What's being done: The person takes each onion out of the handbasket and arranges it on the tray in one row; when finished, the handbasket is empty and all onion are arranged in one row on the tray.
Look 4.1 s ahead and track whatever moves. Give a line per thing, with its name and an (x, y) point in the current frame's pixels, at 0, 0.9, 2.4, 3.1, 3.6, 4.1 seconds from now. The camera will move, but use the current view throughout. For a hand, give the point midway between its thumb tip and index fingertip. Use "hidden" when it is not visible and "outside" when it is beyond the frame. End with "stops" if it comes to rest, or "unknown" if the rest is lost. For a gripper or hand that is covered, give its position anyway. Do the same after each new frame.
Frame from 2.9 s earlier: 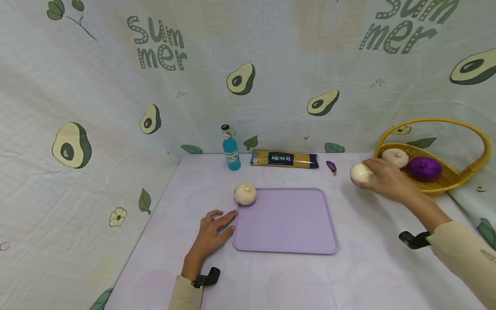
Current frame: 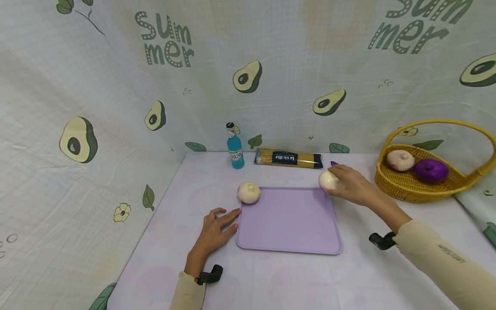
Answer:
cream white onion: (329, 181) (318, 183) (294, 188) (282, 189) (274, 190) (270, 192)
right hand: (331, 181) (319, 184) (294, 189) (282, 189) (273, 191) (269, 192)

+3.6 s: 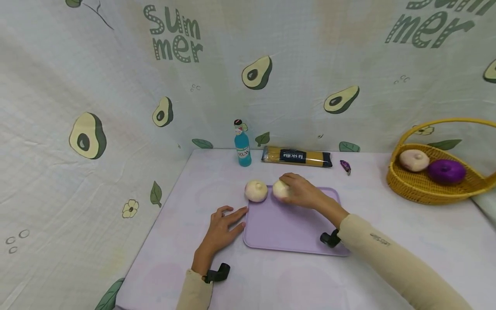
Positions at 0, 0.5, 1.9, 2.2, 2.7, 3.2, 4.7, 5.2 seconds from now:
right hand: (282, 190) (278, 192) (308, 186) (324, 186) (345, 183) (360, 180) (402, 173) (418, 170)

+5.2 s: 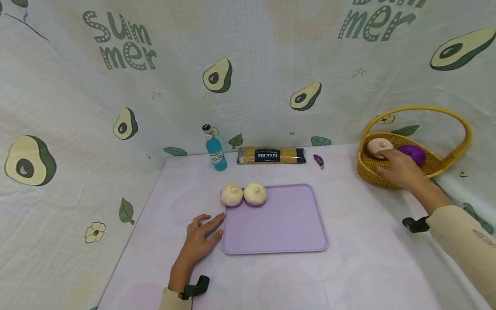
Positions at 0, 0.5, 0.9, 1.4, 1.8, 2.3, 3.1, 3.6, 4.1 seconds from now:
purple onion: (410, 156) (410, 156) (407, 157) (404, 157) (404, 157) (403, 156) (397, 155) (384, 155) (370, 158)
right hand: (382, 160) (398, 155) (405, 156) (409, 159) (413, 158) (411, 156) (406, 154) (392, 153) (376, 158)

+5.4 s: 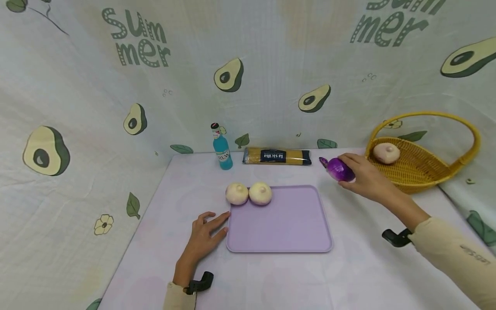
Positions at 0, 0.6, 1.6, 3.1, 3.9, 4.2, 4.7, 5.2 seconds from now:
purple onion: (340, 170) (327, 173) (310, 179) (291, 186) (285, 190) stops
right hand: (344, 172) (331, 175) (312, 182) (294, 189) (287, 193) stops

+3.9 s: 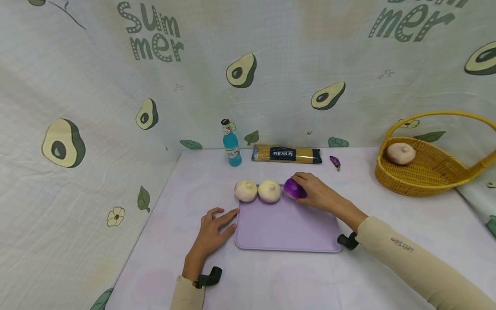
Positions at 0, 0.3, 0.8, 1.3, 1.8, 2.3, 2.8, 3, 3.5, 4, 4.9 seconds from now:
right hand: (297, 191) (296, 192) (294, 193) (294, 192) (304, 190) (324, 185) (339, 179) (345, 177) (357, 173) (370, 168) (381, 163)

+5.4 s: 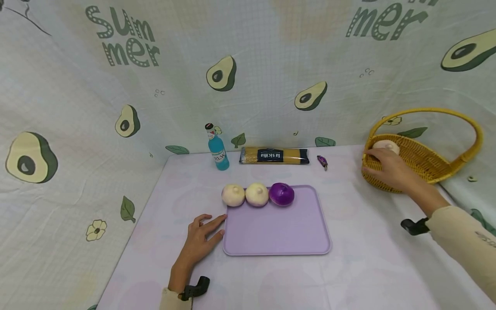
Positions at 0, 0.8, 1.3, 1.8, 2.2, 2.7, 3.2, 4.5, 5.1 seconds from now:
right hand: (369, 161) (375, 160) (376, 160) (378, 157) (382, 154) (382, 146) (384, 144) (391, 145) (390, 145)

